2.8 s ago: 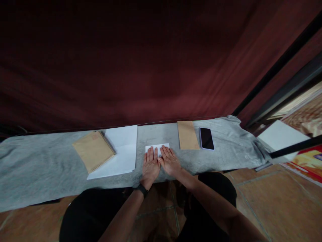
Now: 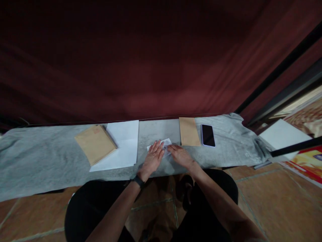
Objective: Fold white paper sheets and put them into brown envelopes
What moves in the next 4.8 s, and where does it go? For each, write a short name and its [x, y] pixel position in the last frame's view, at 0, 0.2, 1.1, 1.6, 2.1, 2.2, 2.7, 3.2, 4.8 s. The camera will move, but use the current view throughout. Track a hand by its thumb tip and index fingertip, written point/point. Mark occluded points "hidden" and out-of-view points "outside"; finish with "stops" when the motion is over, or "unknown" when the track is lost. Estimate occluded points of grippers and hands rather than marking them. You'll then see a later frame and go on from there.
folded white paper sheet: [160, 147] [160, 146] [160, 147] [156, 141] [156, 145] [159, 147] [162, 150] stops
brown envelope: [96, 144] [96, 144] [96, 144] [96, 144] [96, 144] [96, 144] [96, 144] [96, 144] [83, 151]
left hand: [163, 151]/[163, 144] [165, 153]/[165, 146] [161, 160]/[163, 149] [151, 142]/[154, 140] [151, 147]/[152, 145] [149, 148]/[148, 148] [155, 152]/[154, 154] [161, 157]/[158, 148] [86, 157]/[74, 167]
right hand: [172, 153]/[165, 152] [172, 155]/[165, 152] [171, 143]/[168, 139] [171, 139]/[168, 139] [168, 145]/[167, 143] [169, 144]/[168, 143] [163, 153]/[161, 144] [162, 157]/[160, 148] [161, 158]/[160, 148]

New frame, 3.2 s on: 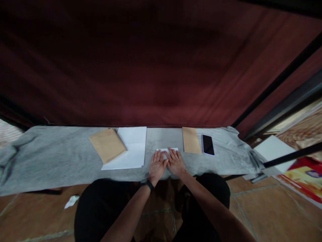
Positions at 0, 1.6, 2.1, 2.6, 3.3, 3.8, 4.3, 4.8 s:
brown envelope: [108, 145] [99, 150] [125, 153] [126, 156] stops
left hand: [167, 160]/[164, 153] [104, 155]/[93, 162] [139, 157]/[132, 166] [170, 160]/[167, 153] [167, 164]/[168, 155] [168, 172]/[168, 160] [167, 177]/[167, 161] [169, 162]/[166, 153]
right hand: [167, 161]/[165, 152] [165, 163]/[166, 153] [165, 162]/[166, 152] [169, 161]/[167, 152] [171, 160]/[171, 152] [174, 165]/[174, 155] [170, 162]/[169, 154] [171, 161]/[168, 153]

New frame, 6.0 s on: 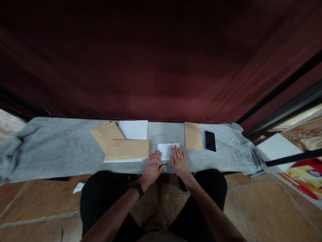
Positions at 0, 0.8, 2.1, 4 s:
brown envelope: [127, 149] [128, 151] [141, 154] [145, 159]
left hand: [164, 166]/[162, 154] [140, 159]/[133, 149] [145, 166]/[145, 145] [148, 168]/[154, 150]
right hand: [172, 158]/[172, 149] [151, 150]/[149, 149] [157, 157]/[154, 155] [165, 157]/[164, 155]

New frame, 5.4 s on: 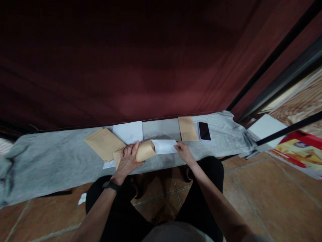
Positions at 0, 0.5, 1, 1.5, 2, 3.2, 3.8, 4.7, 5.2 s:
brown envelope: [135, 153] [143, 152] [151, 150] [152, 149] hidden [164, 137] stops
left hand: [142, 161]/[138, 142] [148, 160]/[145, 141] [155, 159]/[152, 140] [155, 158]/[154, 140] [161, 159]/[156, 154] [161, 153]/[158, 145] [162, 153]/[162, 147] [169, 133]/[167, 126] [168, 137]/[169, 131]
right hand: [175, 147]/[173, 147] [171, 145]/[169, 149] [167, 149]/[164, 150] [170, 149]/[171, 142] unknown

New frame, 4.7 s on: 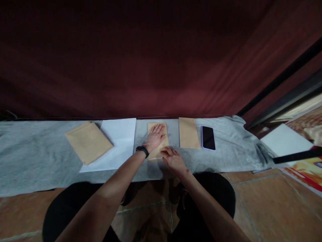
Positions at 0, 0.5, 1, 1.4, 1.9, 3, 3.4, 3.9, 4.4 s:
left hand: [165, 136]/[165, 128] [165, 141]/[167, 133] [156, 161]/[158, 153] [151, 161]/[160, 155] [151, 162]/[159, 155] [155, 170]/[158, 160] [155, 170]/[159, 159] [155, 169]/[159, 159] [154, 162]/[157, 157]
right hand: [164, 159]/[161, 154] [164, 159]/[161, 153] [165, 159]/[163, 154] [164, 159]/[163, 155] [164, 159]/[162, 154] [155, 156]/[151, 149] [155, 140]/[151, 135] [155, 142]/[152, 134] [164, 160]/[160, 156]

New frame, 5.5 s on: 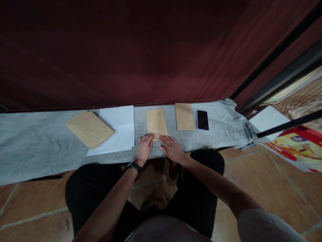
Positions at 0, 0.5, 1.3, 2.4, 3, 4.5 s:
left hand: [153, 140]/[156, 138] [165, 147]/[164, 137] [161, 149]/[158, 139] [160, 145]/[158, 136] [160, 132]/[158, 124] [157, 137]/[154, 140]
right hand: [161, 149]/[159, 140] [166, 148]/[162, 138] [165, 146]/[165, 136] [161, 149]/[163, 138] [161, 149]/[163, 138] [163, 136]/[159, 140]

